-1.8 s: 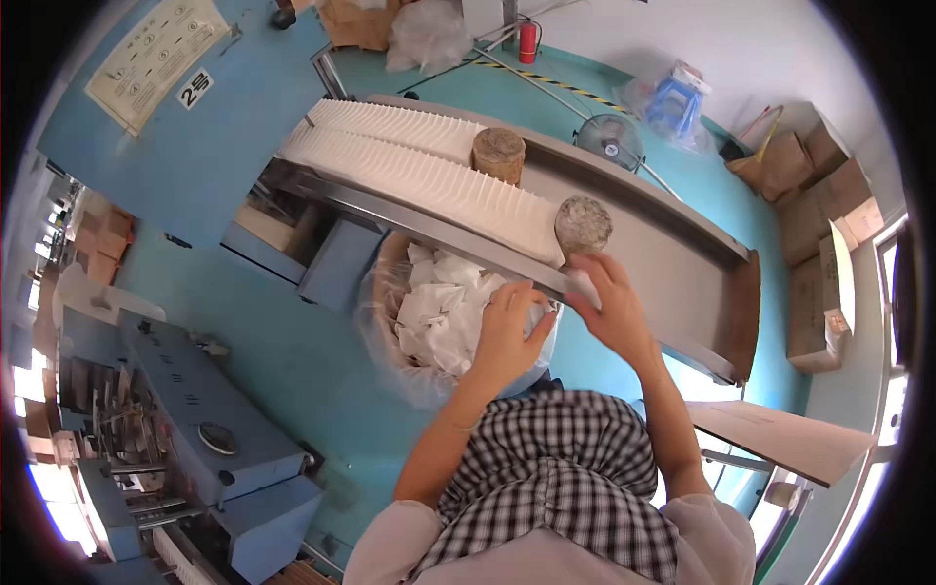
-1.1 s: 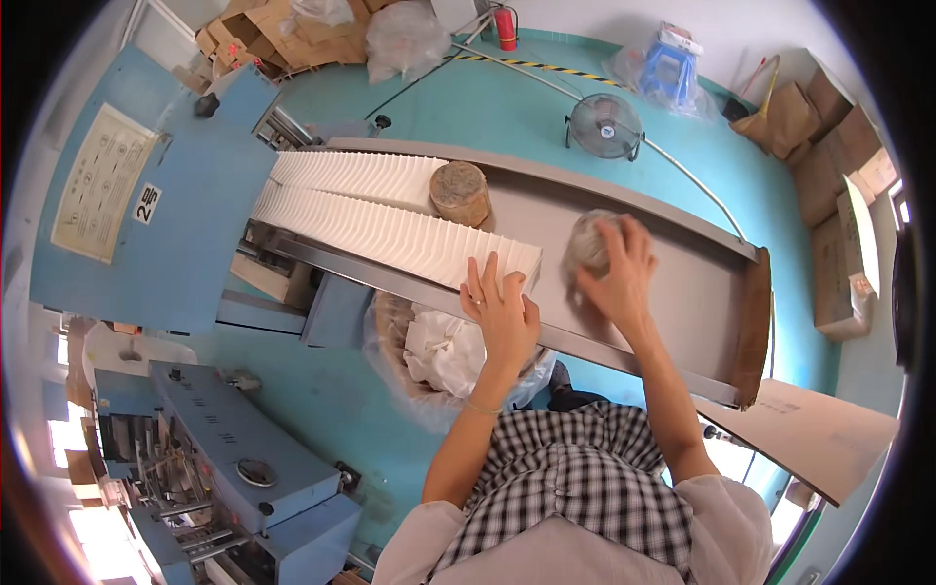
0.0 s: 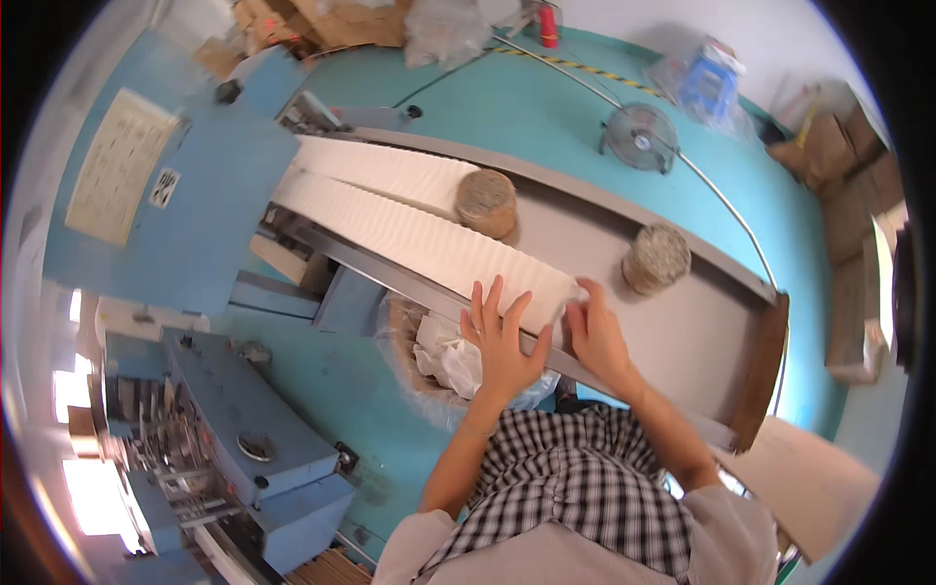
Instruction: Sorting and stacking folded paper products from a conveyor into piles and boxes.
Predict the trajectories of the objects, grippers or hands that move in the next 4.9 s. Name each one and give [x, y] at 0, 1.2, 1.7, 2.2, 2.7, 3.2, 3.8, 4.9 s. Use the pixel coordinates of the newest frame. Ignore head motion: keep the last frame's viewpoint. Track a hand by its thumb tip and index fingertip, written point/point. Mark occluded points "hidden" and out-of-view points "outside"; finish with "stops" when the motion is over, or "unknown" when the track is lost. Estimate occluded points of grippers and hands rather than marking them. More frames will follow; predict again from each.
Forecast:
grey cylindrical weight: [657, 259] [657, 259] [657, 259] [657, 259] [656, 263] [509, 261] [422, 227] [419, 184]
long row of folded white napkins: [461, 260] [466, 251] [472, 245] [610, 328] [637, 356] [618, 340] [610, 345] [664, 309]
left hand: [539, 325]/[524, 295] [367, 217]/[345, 220] [390, 196]/[372, 189] [535, 249]/[499, 230] [576, 330]/[553, 286] [588, 341]/[567, 296] [595, 346]/[574, 296] [613, 315]/[611, 254]
right hand: [568, 313]/[580, 281] [533, 327]/[567, 274] [535, 287]/[558, 254] [697, 368]/[710, 345] [659, 266]/[666, 212] [532, 272]/[493, 242] [440, 239]/[433, 213] [705, 357]/[745, 318]

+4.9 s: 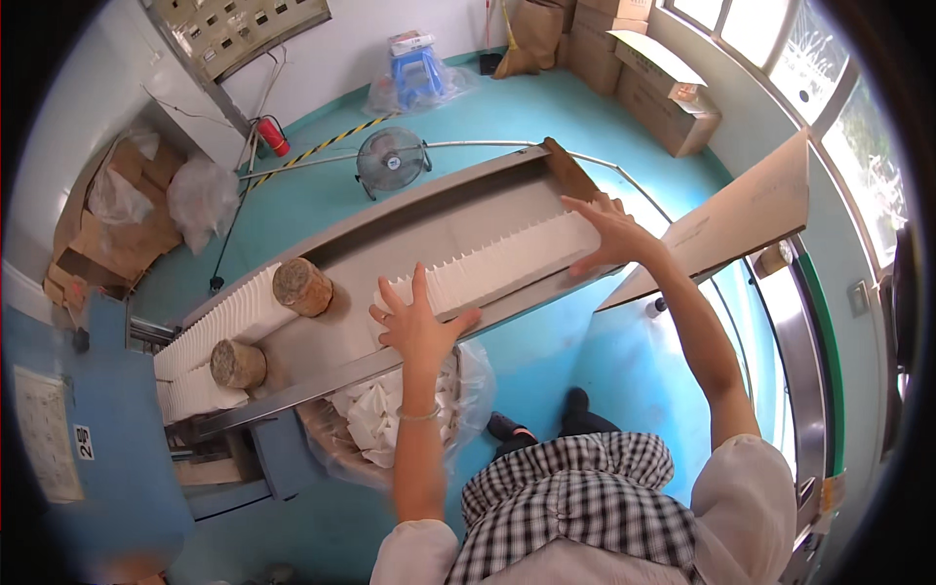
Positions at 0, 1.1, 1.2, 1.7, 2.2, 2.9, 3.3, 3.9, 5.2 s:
long row of folded white napkins: [505, 266] [849, 337] [841, 350] [786, 379] [788, 369] [792, 337] [801, 341] [803, 335] [798, 329]
small white napkin stack: hidden hidden hidden hidden hidden hidden [873, 364] [861, 367] [879, 395]
left hand: [472, 313]/[423, 273] [833, 334]/[856, 294] [825, 344]/[847, 312] [781, 354]/[788, 328] [784, 334]/[782, 303] [808, 380]/[821, 365] [808, 390]/[811, 380] [809, 386]/[811, 376] [806, 379]/[814, 368]
right hand: [573, 260]/[571, 201] [843, 389]/[868, 376] [836, 404]/[857, 395] [790, 420]/[802, 410] [795, 433]/[794, 440] [809, 392]/[800, 395] [809, 392]/[802, 395] [805, 399]/[800, 399] [809, 382]/[800, 382]

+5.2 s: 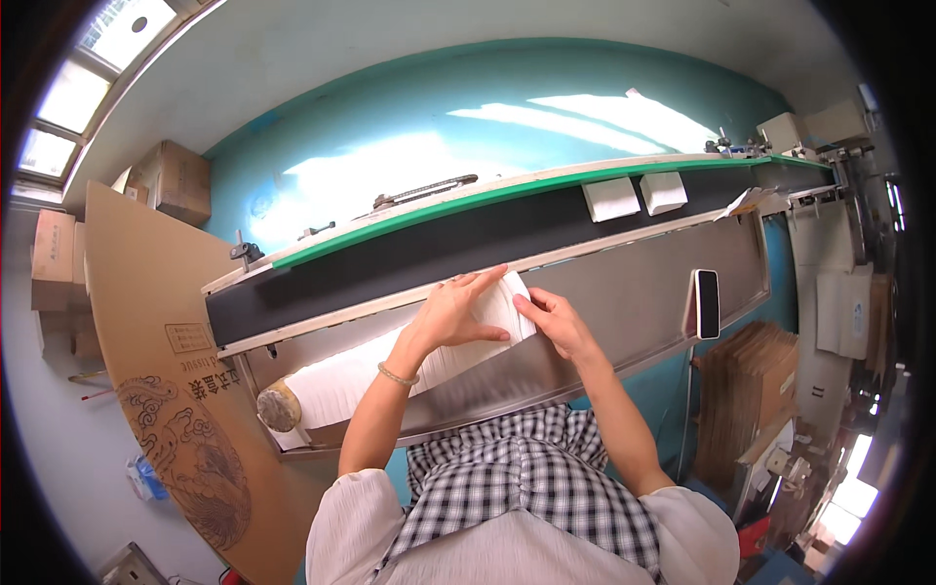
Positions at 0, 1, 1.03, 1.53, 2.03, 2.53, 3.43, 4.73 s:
long row of folded white napkins: [402, 358] [392, 360] [390, 360] [384, 364] [383, 366] [377, 369] [371, 368] [360, 371]
small white napkin stack: [518, 303] [616, 202] [616, 202] [616, 202] [616, 202] [616, 202] [616, 202] hidden
small white napkin stack: hidden hidden hidden [506, 295] [572, 207] stops
small white napkin stack: hidden hidden hidden hidden [447, 370] [632, 298] stops
small white napkin stack: hidden hidden hidden hidden hidden [448, 362] [676, 239] [676, 239]
small white napkin stack: hidden hidden hidden hidden hidden hidden [415, 374] [577, 282]
left hand: [505, 336]/[500, 273] [491, 338]/[483, 281] [490, 340]/[483, 282] [486, 347]/[475, 291] [478, 351]/[468, 289] [475, 350]/[465, 289] [460, 358]/[449, 296] [449, 359]/[437, 303]
right hand: [520, 298]/[511, 299] [528, 258]/[522, 258] [516, 273]/[513, 269] [514, 293]/[512, 289] [493, 309]/[492, 304] [490, 297]/[488, 295] [476, 317]/[474, 313] [452, 318]/[455, 308]

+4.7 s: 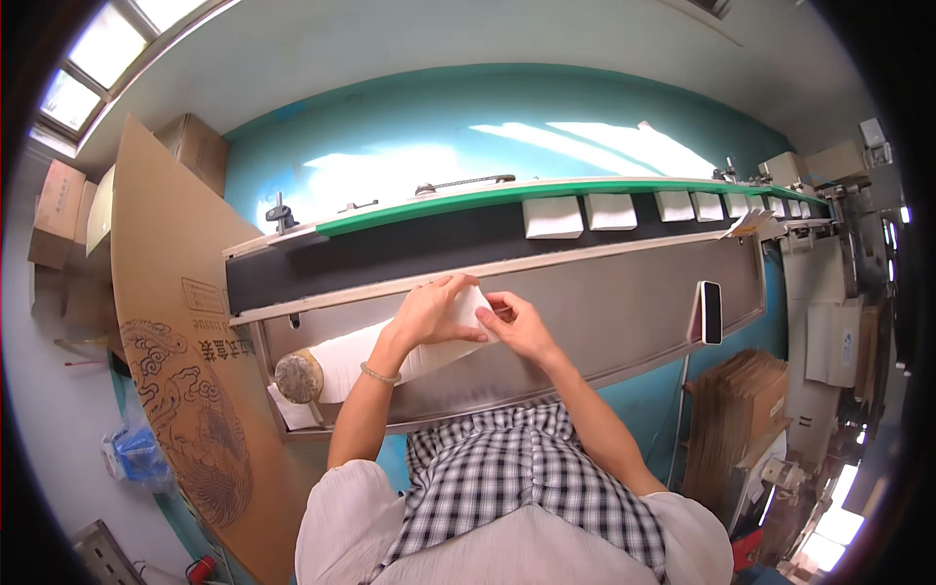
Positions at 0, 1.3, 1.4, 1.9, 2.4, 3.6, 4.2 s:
long row of folded white napkins: [389, 347] [381, 349] [380, 349] [379, 350] [382, 346] [377, 348] [371, 352]
small white napkin stack: [477, 310] [594, 214] stops
small white napkin stack: hidden [421, 320] [437, 315] [585, 218] stops
small white napkin stack: hidden hidden hidden [402, 326] [619, 220] stops
small white napkin stack: hidden hidden hidden hidden hidden [491, 232] [622, 213]
left hand: [483, 340]/[473, 285] [462, 342]/[453, 289] [460, 344]/[449, 290] [456, 341]/[442, 292] [447, 344]/[432, 294] [437, 344]/[422, 297] [429, 350]/[412, 298]
right hand: [486, 302]/[486, 294] [461, 309]/[461, 302] [469, 307]/[467, 304] [450, 311]/[452, 304] [486, 262]/[481, 269] [508, 249]/[519, 252] [443, 317]/[443, 313]

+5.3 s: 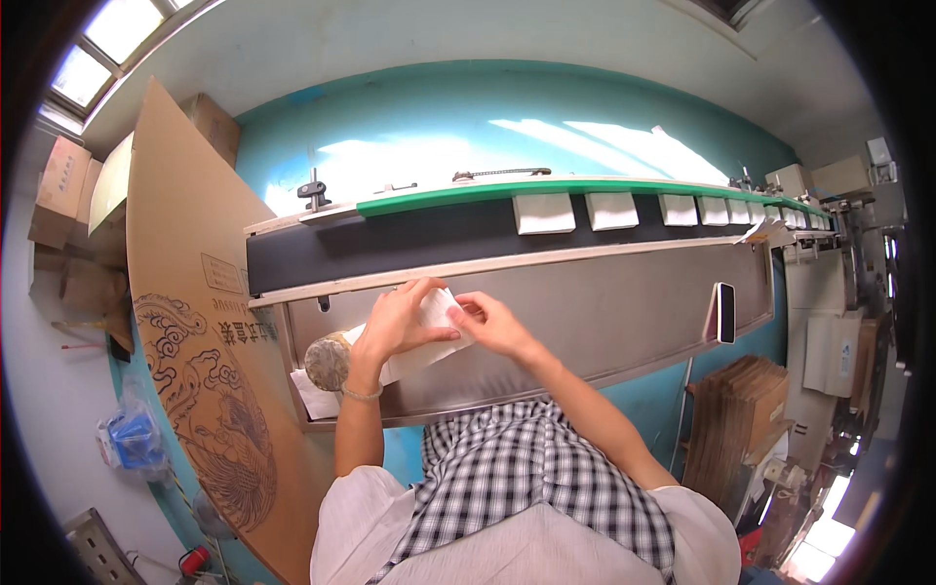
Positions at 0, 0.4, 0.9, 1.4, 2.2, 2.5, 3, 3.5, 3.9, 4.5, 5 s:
long row of folded white napkins: [404, 339] [400, 343] [397, 340] [391, 345] [418, 327] [438, 316] [432, 319] [441, 314] [434, 315] [435, 314] [448, 310]
small white napkin stack: [450, 313] [470, 299] [562, 216] [562, 216] [562, 216] [562, 216] [562, 216] [562, 216] [562, 216] hidden hidden
small white napkin stack: hidden hidden [451, 317] [616, 214] stops
small white napkin stack: hidden hidden hidden [397, 339] [459, 334] [729, 222] stops
small white napkin stack: hidden hidden hidden hidden hidden hidden [509, 306] [720, 218] stops
small white napkin stack: hidden hidden hidden hidden hidden hidden hidden [513, 308] [520, 253] [626, 221] [626, 221]
small white napkin stack: hidden hidden hidden hidden hidden hidden hidden hidden hidden [506, 314] [611, 222]
left hand: [455, 336]/[441, 286] [447, 337]/[433, 291] [440, 343]/[426, 293] [430, 341]/[410, 303] [471, 334]/[411, 292] [470, 328]/[424, 288] [473, 331]/[421, 287] [478, 323]/[428, 285] [468, 331]/[422, 288] [465, 331]/[429, 287] [475, 324]/[416, 287]
right hand: [460, 300]/[459, 298] [474, 305]/[472, 304] [447, 310]/[446, 310] [429, 318]/[432, 308] [474, 316]/[470, 301] [514, 272]/[511, 270] [491, 291]/[485, 290] [472, 295]/[471, 287] [507, 262]/[501, 262] [486, 294]/[482, 287] [474, 295]/[468, 292]

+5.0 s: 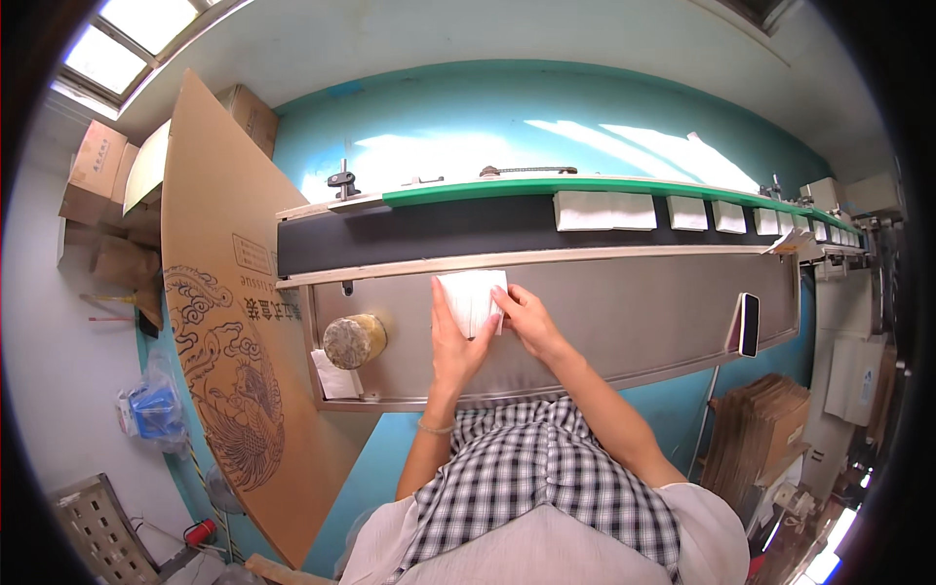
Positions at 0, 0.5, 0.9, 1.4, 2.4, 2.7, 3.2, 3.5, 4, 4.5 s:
long row of folded white napkins: [465, 301] [487, 299] [476, 302] [477, 299] [493, 295] [491, 296] hidden hidden hidden hidden
small white napkin stack: [496, 298] [761, 225] [761, 225] [761, 225] [761, 225] [761, 225] [761, 225] [761, 225] [761, 225] hidden
small white napkin stack: hidden hidden hidden [474, 289] [696, 220] stops
small white napkin stack: hidden hidden hidden hidden [500, 291] [503, 287] [627, 216] stops
small white napkin stack: hidden hidden hidden hidden [483, 293] [482, 295] [501, 231] [509, 211] [583, 221] [583, 221]
left hand: [491, 317]/[436, 277] [491, 311]/[446, 280] [500, 321]/[445, 279] [493, 315]/[445, 281] [490, 303]/[474, 275] [496, 307]/[474, 278] [485, 262]/[494, 233] [498, 244]/[481, 211] [531, 323]/[534, 304] [518, 372]/[513, 353]
right hand: [492, 289]/[488, 286] [507, 281]/[503, 280] [493, 295]/[484, 298] [486, 288]/[485, 293] [502, 283]/[497, 284] [500, 285]/[493, 289] [579, 247]/[574, 247] [569, 303]/[567, 299] [537, 333]/[538, 328] [548, 319]/[547, 312]

